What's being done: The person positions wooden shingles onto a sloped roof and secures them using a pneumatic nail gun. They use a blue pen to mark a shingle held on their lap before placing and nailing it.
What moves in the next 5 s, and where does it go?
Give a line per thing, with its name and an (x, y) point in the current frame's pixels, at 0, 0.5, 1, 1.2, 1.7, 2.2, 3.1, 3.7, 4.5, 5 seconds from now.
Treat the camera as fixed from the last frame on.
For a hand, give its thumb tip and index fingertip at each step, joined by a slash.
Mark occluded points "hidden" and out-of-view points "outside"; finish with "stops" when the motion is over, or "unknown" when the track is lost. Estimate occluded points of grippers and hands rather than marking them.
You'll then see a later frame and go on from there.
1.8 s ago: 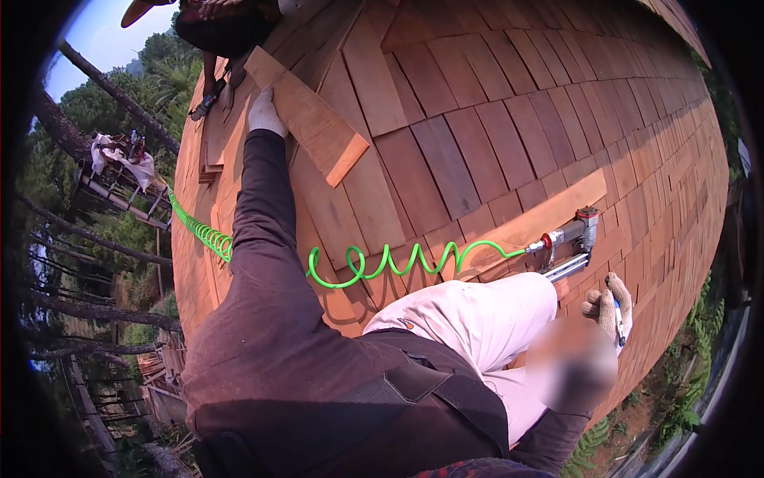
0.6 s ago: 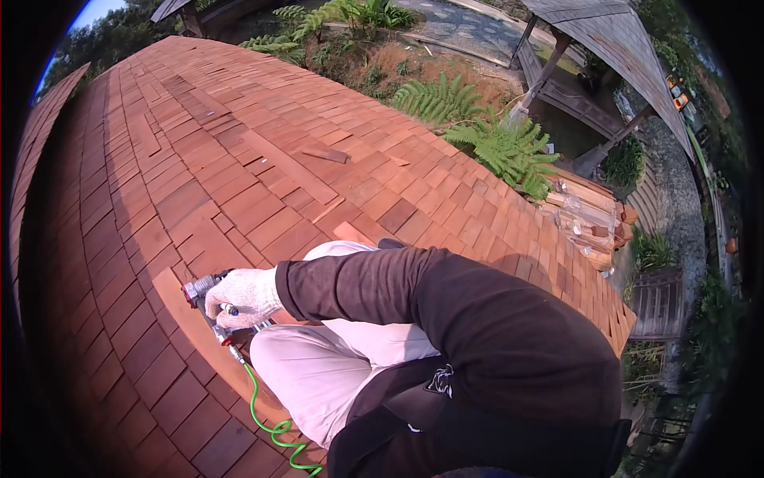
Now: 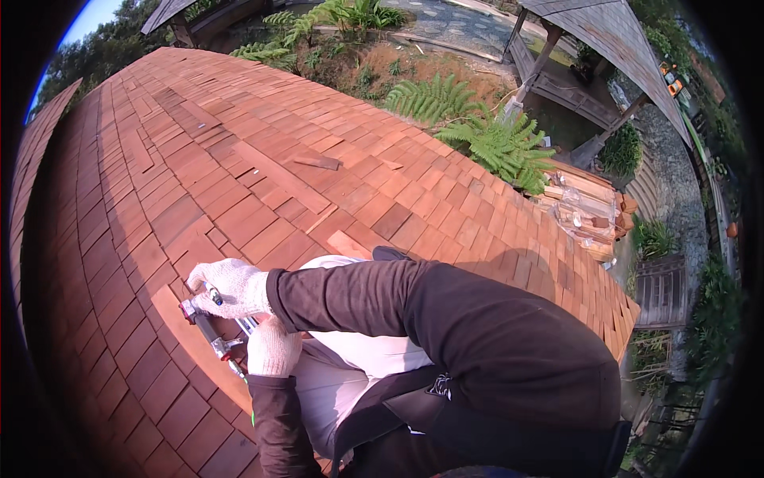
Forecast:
blue pen: (214, 294) (210, 296) (214, 308) (216, 314) (220, 312) (226, 318) (231, 324) (234, 326) (246, 322) (248, 322)
left hand: (300, 326)/(290, 318) (305, 321)/(300, 302) (301, 319)/(301, 302) (301, 320)/(301, 303) (306, 317)/(302, 301) (304, 320)/(302, 305) (303, 319)/(299, 299) (304, 318)/(299, 297) (318, 302)/(305, 280) (321, 304)/(309, 285)
right hand: (201, 303)/(198, 285) (200, 306)/(198, 300) (205, 318)/(204, 305) (213, 326)/(211, 311) (215, 322)/(211, 307) (227, 333)/(227, 317) (232, 339)/(232, 324) (236, 338)/(233, 325) stops

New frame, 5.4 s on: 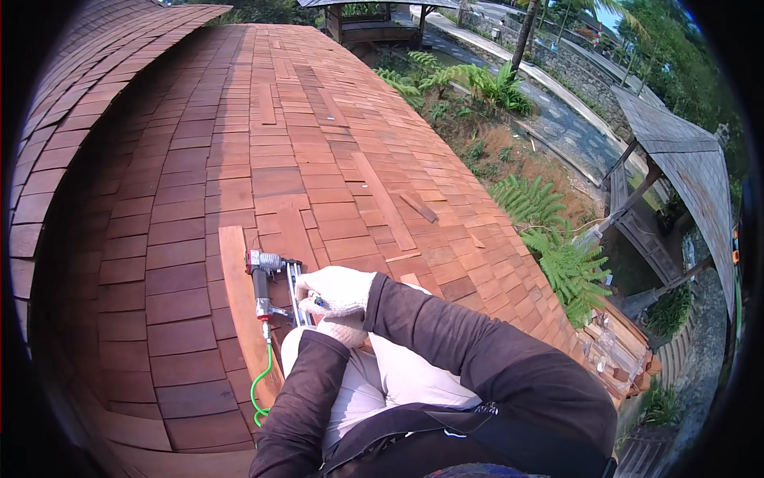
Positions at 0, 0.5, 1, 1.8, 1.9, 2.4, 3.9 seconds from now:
pneumatic nail gun with green hose: (270, 286) (270, 286) (270, 286) (270, 286) (270, 286) (270, 286) (196, 307)
blue pen: (318, 300) (306, 311) (307, 305) (311, 303) (311, 302) (323, 252) (317, 279)
left hand: (370, 318)/(371, 304) (393, 311)/(393, 306) (393, 300)/(392, 298) (387, 307)/(385, 307) (387, 309)/(384, 309) (386, 313)/(381, 310) (197, 321)/(175, 315)
right hand: (306, 308)/(305, 297) (315, 283)/(310, 277) (316, 274)/(311, 272) (321, 276)/(317, 271) (320, 276)/(315, 268) (330, 242)/(328, 217) (325, 273)/(318, 250)

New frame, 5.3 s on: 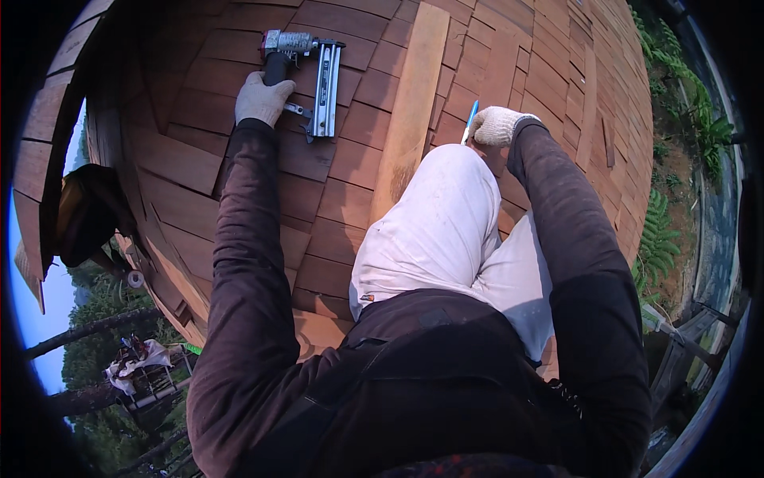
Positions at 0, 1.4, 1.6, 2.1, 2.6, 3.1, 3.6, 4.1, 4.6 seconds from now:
pneumatic nail gun with green hose: (292, 74) (297, 82) (288, 73) (326, 128) (341, 139) (347, 139) stops
light wooden shingle with angled end: hidden hidden hidden hidden hidden hidden (92, 309) (92, 309) (90, 289)
left hand: (289, 83)/(264, 79) (308, 106)/(280, 101) (300, 114)/(271, 104) (342, 193)/(322, 166) (141, 213)/(138, 216) (153, 237)/(158, 238) (156, 238)/(161, 238) (132, 256)/(144, 246) (121, 282)/(124, 274)
right hand: (482, 137)/(478, 137) (427, 92)/(425, 78) (343, 109)/(343, 96) (331, 138)/(320, 149) (329, 148)/(328, 151) (338, 147)/(332, 149) (341, 145)/(338, 148) (343, 146)/(340, 147) (345, 150)/(344, 151)

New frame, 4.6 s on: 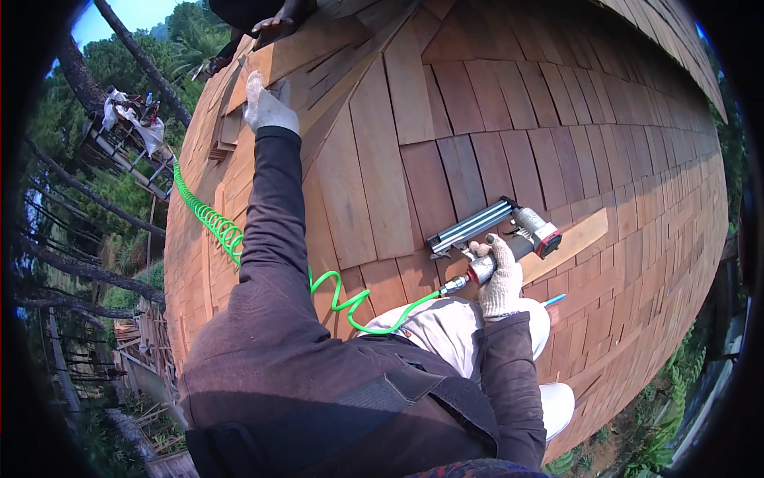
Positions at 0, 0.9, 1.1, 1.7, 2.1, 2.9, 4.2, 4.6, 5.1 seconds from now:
light wooden shingle with angled end: (298, 50) (437, 127) (445, 144) (441, 137) (490, 114) (459, 68) (454, 67) (452, 68) (447, 67)
left hand: (252, 76)/(257, 74) (422, 54)/(426, 39) (429, 101)/(438, 84) (440, 167)/(460, 173) (478, 107)/(485, 110) (442, 78)/(457, 78) (461, 74)/(459, 60) (459, 73)/(456, 60) (457, 65)/(448, 52)

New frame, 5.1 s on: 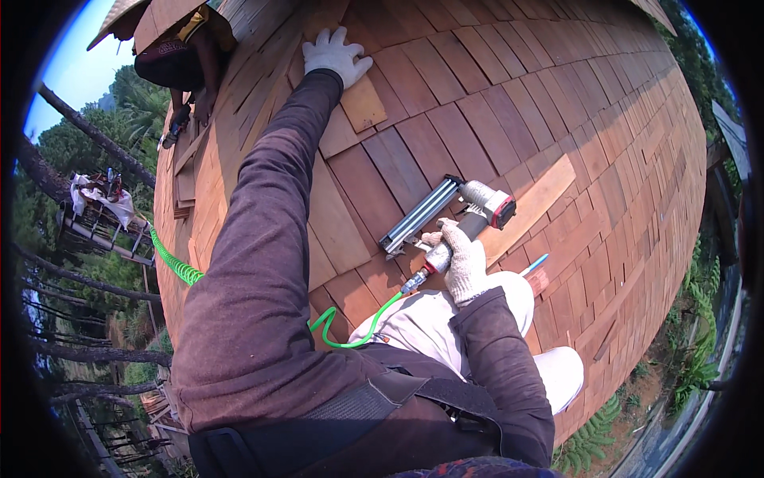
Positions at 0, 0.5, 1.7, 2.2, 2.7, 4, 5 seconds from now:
pneumatic nail gun with green hose: (460, 220) (460, 220) (460, 220) (434, 200) (403, 173) (402, 166) (404, 144)
light wooden shingle with angled end: (345, 69) (350, 81) (358, 85) (355, 82) hidden (361, 85) (360, 83)
left hand: (368, 60)/(358, 51) (375, 68)/(363, 54) (380, 73)/(373, 52) (378, 76)/(371, 53) unknown
right hand: (448, 226)/(444, 220) (451, 227)/(446, 220) (453, 227)/(448, 219) (426, 208)/(422, 204) (393, 183)/(390, 183) (389, 179)/(389, 183) (387, 163)/(391, 166)

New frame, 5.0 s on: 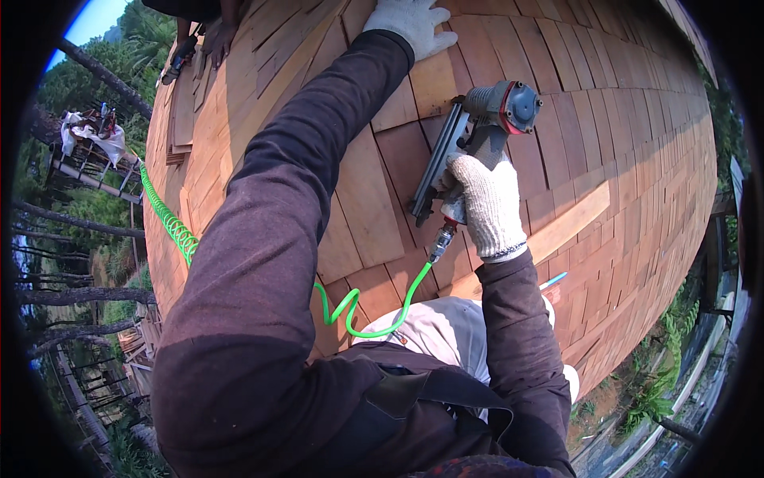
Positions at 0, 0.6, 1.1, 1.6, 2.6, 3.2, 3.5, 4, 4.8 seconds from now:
pneumatic nail gun with green hose: (480, 143) (477, 146) (461, 145) (454, 141) outside outside outside outside (498, 131)
left hand: (452, 36)/(442, 12) outside outside outside/(329, 2) (347, 12)/(324, 17) (340, 16)/(322, 18) (332, 18)/(330, 16) (333, 17)/(332, 15) (335, 9)/(325, 15)
right hand: (457, 161)/(456, 163) (461, 163)/(461, 162) (443, 171)/(446, 158) (434, 172)/(441, 158) outside outside outside outside (489, 142)/(487, 139)

